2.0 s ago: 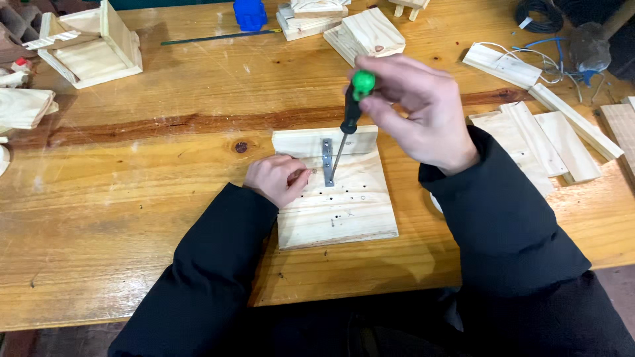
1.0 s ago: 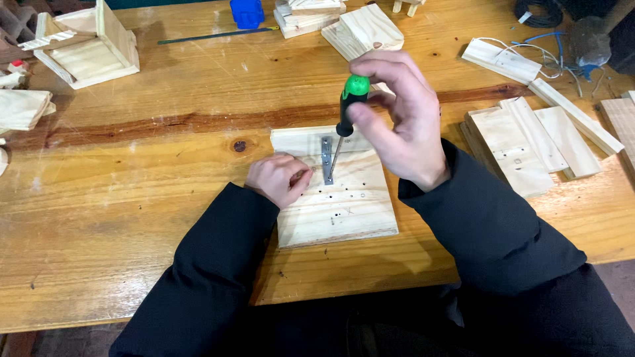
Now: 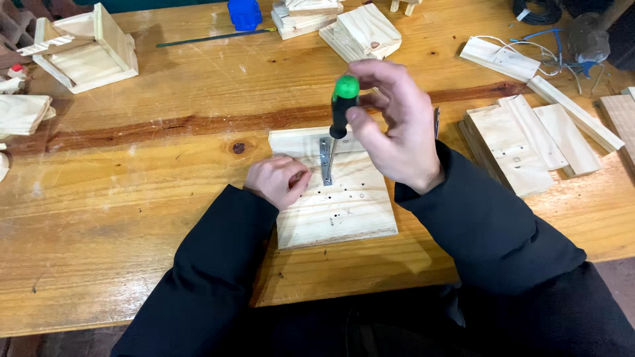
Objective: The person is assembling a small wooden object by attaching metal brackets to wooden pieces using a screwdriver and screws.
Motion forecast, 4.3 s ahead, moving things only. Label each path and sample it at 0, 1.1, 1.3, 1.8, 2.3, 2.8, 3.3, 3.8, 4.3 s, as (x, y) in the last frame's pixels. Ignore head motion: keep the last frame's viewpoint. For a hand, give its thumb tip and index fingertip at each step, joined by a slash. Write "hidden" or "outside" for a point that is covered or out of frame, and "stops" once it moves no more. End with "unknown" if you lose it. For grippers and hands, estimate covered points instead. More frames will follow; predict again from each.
green and black screwdriver: (339, 123) (337, 126) (338, 121) (353, 135) (438, 169) (393, 187) stops
small metal screw: (327, 180) (327, 180) (327, 180) (328, 182) (339, 188) (352, 195) (367, 220) hidden hidden
left hand: (308, 173)/(303, 178) (309, 176)/(302, 183) (310, 175)/(305, 181) (325, 186)/(328, 179) (330, 184)/(329, 179) (352, 199)/(354, 193) (366, 225)/(368, 215) (337, 192)/(339, 186) (318, 182)/(312, 175)
right hand: (355, 108)/(354, 71) (348, 112)/(345, 83) (331, 120)/(344, 86) (347, 125)/(348, 97) (440, 178)/(463, 174) (390, 208)/(408, 201) (368, 223)/(367, 220) (462, 191)/(464, 187) (398, 211)/(399, 198)

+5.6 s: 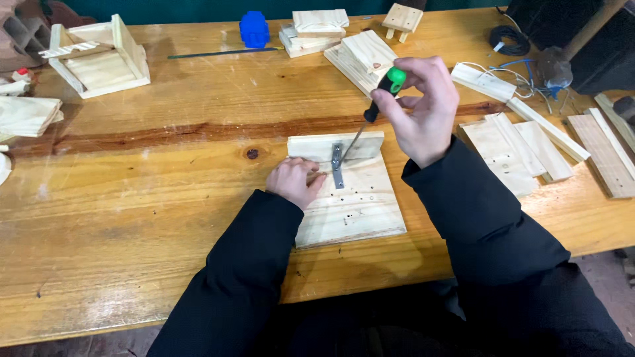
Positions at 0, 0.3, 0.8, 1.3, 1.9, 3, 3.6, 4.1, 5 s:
green and black screwdriver: (373, 111) (370, 111) (370, 107) (376, 110) (381, 106) (368, 104) (377, 99) (381, 100) (387, 96)
left hand: (324, 176)/(317, 171) (324, 177)/(317, 172) (325, 176)/(318, 171) (328, 170)/(324, 167) (338, 147)/(343, 141) (356, 151)/(348, 141) (292, 124)/(289, 128) (283, 128)/(282, 130) (336, 171)/(330, 170)
right hand: (375, 88)/(396, 66) (370, 91)/(389, 68) (371, 89)/(384, 63) (373, 90)/(377, 69) (384, 84)/(389, 66) (364, 105)/(374, 60) (377, 78)/(392, 53) (382, 78)/(400, 55) (405, 82)/(404, 48)

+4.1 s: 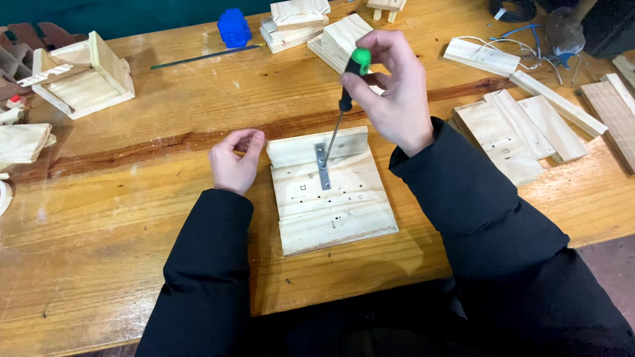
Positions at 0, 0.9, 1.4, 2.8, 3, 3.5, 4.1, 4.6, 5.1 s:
green and black screwdriver: (346, 101) (359, 95) (358, 100) (358, 102) (409, 97) (405, 179) (395, 188) stops
small metal screw: (323, 169) (323, 169) (324, 168) hidden hidden (342, 183) (368, 213) (423, 193) hidden
left hand: (260, 134)/(261, 136) (320, 174)/(315, 173) (327, 173)/(321, 166) (322, 172)/(323, 168) (322, 166)/(321, 164) (343, 191)/(342, 183) (364, 219)/(367, 213) (346, 197)/(353, 193) (311, 157)/(304, 138)
right hand: (345, 76)/(361, 49) (372, 78)/(364, 41) (358, 65)/(362, 47) (355, 92)/(355, 47) (408, 82)/(423, 37) (409, 198)/(418, 195) (372, 219)/(370, 216) (433, 200)/(434, 201) (414, 193)/(420, 189)

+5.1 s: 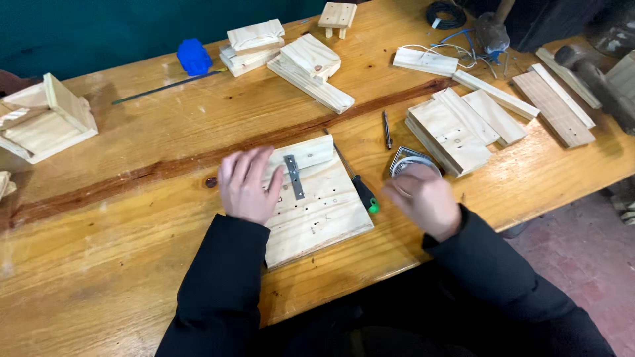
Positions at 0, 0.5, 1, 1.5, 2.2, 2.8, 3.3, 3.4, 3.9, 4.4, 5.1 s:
green and black screwdriver: (357, 181) (357, 181) (357, 181) (357, 181) (356, 176) (372, 169) (371, 174) (372, 174) (370, 175) (366, 182) (355, 176)
square wooden board with holes: (312, 210) (310, 212) (302, 190) (288, 142) (282, 143) stops
narrow wooden plank with metal bracket: (290, 159) (290, 160) (271, 149) (256, 161) (266, 178) (273, 185) (276, 187) (276, 188) (275, 190) (272, 189) (264, 189)
left hand: (281, 166)/(272, 149) (286, 169)/(282, 145) (267, 162)/(254, 152) (256, 161)/(249, 154) (248, 166)/(265, 165) (272, 175)/(284, 180) (278, 179)/(285, 177) (277, 180)/(285, 180) (270, 172)/(291, 184) (266, 172)/(285, 176) (258, 173)/(271, 166)
right hand: (381, 187)/(387, 183) (340, 244)/(335, 220) (322, 223)/(318, 203) (305, 174)/(303, 162) (357, 192)/(361, 175) (385, 194)/(380, 182) (387, 197)/(379, 185) (386, 197)/(378, 185) (383, 194)/(376, 185) (384, 193)/(378, 182) (370, 193)/(366, 176)

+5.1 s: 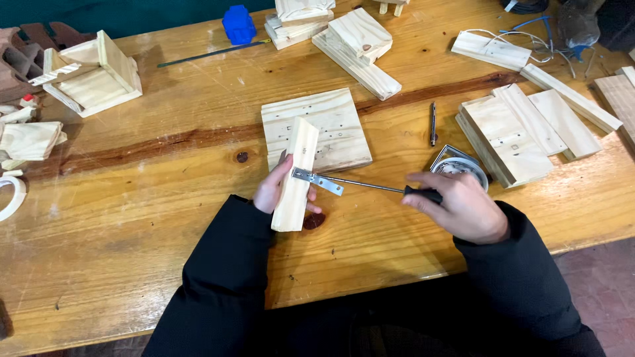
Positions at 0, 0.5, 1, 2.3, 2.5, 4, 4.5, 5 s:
left hand: (291, 158)/(306, 152) (300, 161)/(322, 169) (305, 169)/(312, 159) (290, 153)/(316, 171) (291, 155)/(317, 173) (287, 153)/(315, 170) (287, 151)/(315, 167) (284, 149)/(314, 164)
right hand: (408, 197)/(407, 177) (417, 190)/(416, 182) (419, 192)/(418, 207) (417, 197)/(409, 193) (414, 200)/(411, 190) (414, 202)/(414, 189) (415, 203)/(410, 187) (420, 196)/(415, 179)

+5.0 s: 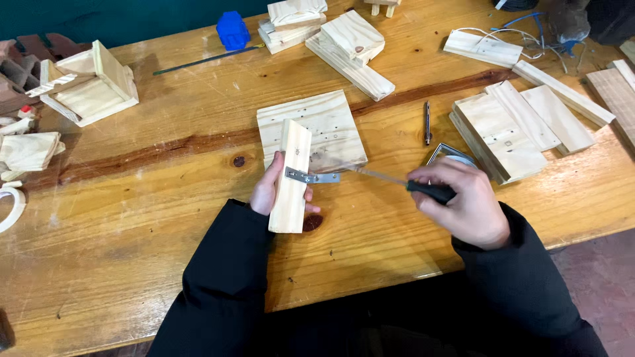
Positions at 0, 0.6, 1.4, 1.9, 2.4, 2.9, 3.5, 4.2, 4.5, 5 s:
green and black screwdriver: (409, 185) (395, 182) (406, 185) (406, 185) (406, 185) (406, 185) (421, 179) (409, 199) stops
narrow wooden plank with metal bracket: (291, 177) (288, 176) (280, 168) (275, 168) (322, 194) (328, 200) (309, 186) (301, 184) stops
left hand: (279, 152)/(310, 165) (276, 152)/(306, 164) (264, 149)/(298, 158) (257, 147)/(291, 155) (309, 170)/(343, 187) (312, 175)/(348, 194) (299, 164)/(325, 173) (296, 162)/(309, 167) (297, 163)/(310, 170) (299, 171)/(307, 170)
right hand: (414, 194)/(409, 177) (395, 191)/(403, 184) (314, 209)/(316, 203) (309, 203)/(315, 200) (441, 193)/(444, 189) (421, 196)/(428, 192) (427, 190)/(426, 177) (417, 204)/(414, 194) (413, 205)/(412, 199) (412, 205)/(410, 199)

